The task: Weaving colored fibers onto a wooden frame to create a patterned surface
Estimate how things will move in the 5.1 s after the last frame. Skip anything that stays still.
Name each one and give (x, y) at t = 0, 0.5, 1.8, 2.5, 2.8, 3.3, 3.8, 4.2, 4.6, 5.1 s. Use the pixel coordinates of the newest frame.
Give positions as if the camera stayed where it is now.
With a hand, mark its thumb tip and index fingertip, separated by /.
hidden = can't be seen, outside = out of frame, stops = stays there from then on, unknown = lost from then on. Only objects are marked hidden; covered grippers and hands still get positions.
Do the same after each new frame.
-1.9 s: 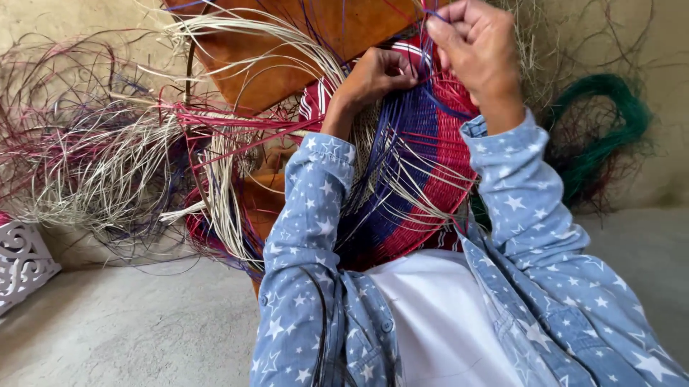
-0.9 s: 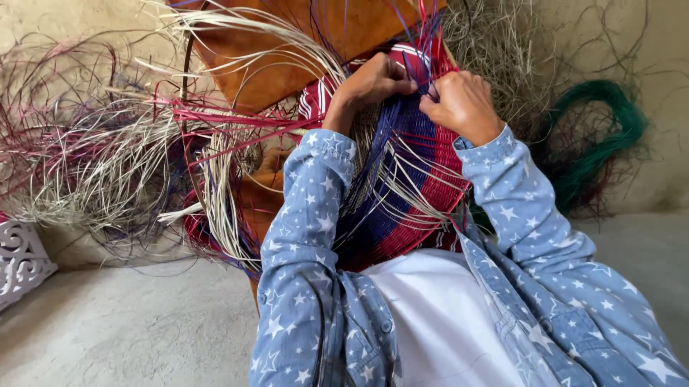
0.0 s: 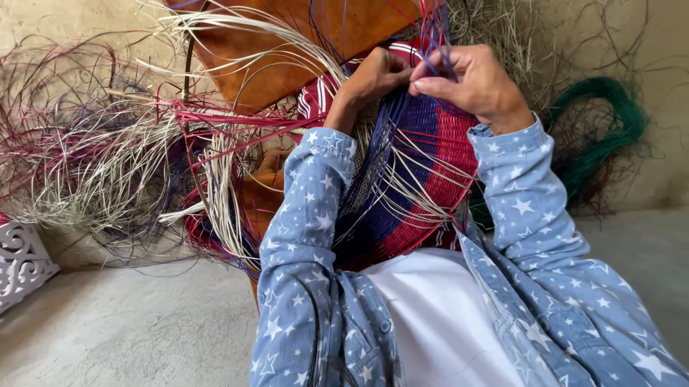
bunch of purple and red fibers: (435, 38) (435, 36) (427, 44) (434, 38) (423, 16) (438, 28) (427, 39) (437, 31) (442, 9) (428, 40)
left hand: (415, 78)/(412, 84) (415, 87)/(417, 84) (414, 82)/(424, 74) (413, 84)/(415, 81) (419, 86)/(408, 86) (416, 68)/(414, 73) (419, 81)/(420, 75) (414, 83)/(419, 71) (415, 78)/(420, 66) (417, 81)/(425, 70)
right hand: (422, 89)/(417, 81) (424, 73)/(422, 77) (428, 95)/(446, 95) (431, 75)/(436, 79) (410, 41)/(407, 47) (426, 54)/(437, 64) (428, 85)/(449, 86) (426, 71)/(423, 77) (423, 29)/(425, 15) (438, 91)/(453, 90)

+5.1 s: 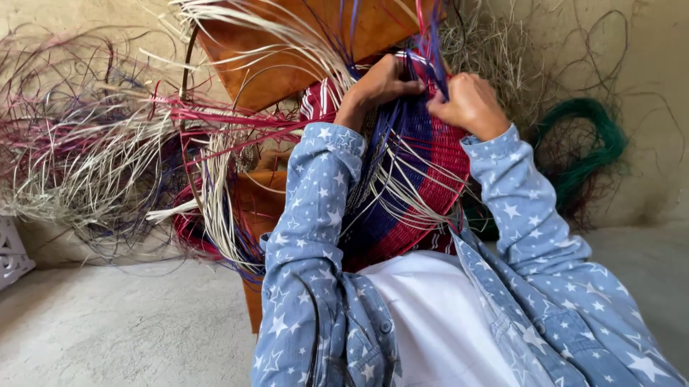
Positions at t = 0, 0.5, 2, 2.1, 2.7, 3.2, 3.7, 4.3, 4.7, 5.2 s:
bunch of purple and red fibers: (433, 52) (443, 41) (439, 40) (443, 49) (441, 57) (449, 51) (437, 31) (445, 47) (440, 38) (433, 46)
left hand: (420, 91)/(429, 80) (422, 87)/(427, 79) (424, 82)/(425, 75) (424, 75)/(418, 83) (419, 91)/(422, 84) (419, 93)/(420, 85) (426, 90)/(427, 80) (423, 93)/(425, 82) (420, 94)/(417, 84) (421, 77)/(419, 79)
right hand: (440, 101)/(454, 101) (429, 76)/(436, 75) (422, 74)/(429, 66) (423, 86)/(429, 75) (431, 99)/(434, 93) (445, 84)/(447, 86) (414, 61)/(412, 53) (444, 77)/(453, 90) (428, 71)/(427, 78) (418, 86)/(426, 76)

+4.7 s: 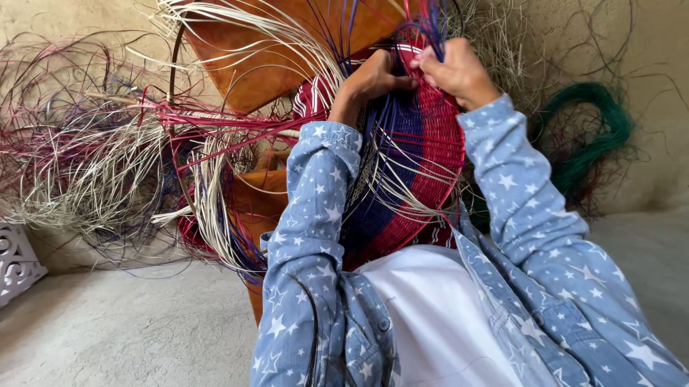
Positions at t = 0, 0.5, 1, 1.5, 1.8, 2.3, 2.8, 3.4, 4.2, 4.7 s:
bunch of purple and red fibers: (430, 28) (423, 36) (429, 43) (418, 22) (421, 31) (434, 38) (428, 29) (430, 30) (425, 44) (436, 23)
left hand: (412, 87)/(409, 77) (412, 70)/(411, 72) (419, 73)/(422, 72) (420, 90)/(416, 75) (414, 80)/(418, 61) (409, 83)/(410, 72) (409, 88)/(414, 69) (410, 75)/(413, 65) (413, 82)/(413, 75) (414, 80)/(413, 74)
right hand: (419, 63)/(419, 70) (410, 78)/(417, 68) (412, 80)/(414, 76) (418, 40)/(434, 51) (414, 67)/(435, 70) (431, 78)/(442, 85) (419, 64)/(423, 67) (413, 63)/(422, 63) (431, 94)/(455, 96) (408, 44)/(423, 40)

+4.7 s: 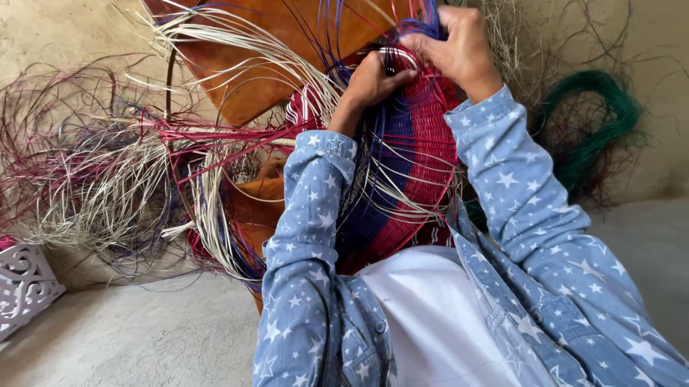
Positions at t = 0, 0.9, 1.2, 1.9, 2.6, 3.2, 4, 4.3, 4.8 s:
bunch of purple and red fibers: (427, 19) (423, 58) (432, 48) (422, 34) (429, 48) (428, 47) (429, 27) (437, 41) (418, 32)
left hand: (411, 77)/(409, 71) (395, 88)/(416, 76) (405, 88)/(415, 73) (408, 89)/(407, 78) (405, 90)/(410, 71) (410, 85)/(414, 78) (406, 73)/(406, 74) stops
right hand: (401, 42)/(416, 38) (401, 106)/(404, 106) (425, 88)/(438, 95) (405, 68)/(412, 59) (410, 88)/(425, 86) (422, 82)/(416, 81) (413, 55)/(412, 43) (425, 88)/(457, 85) (408, 61)/(413, 68)

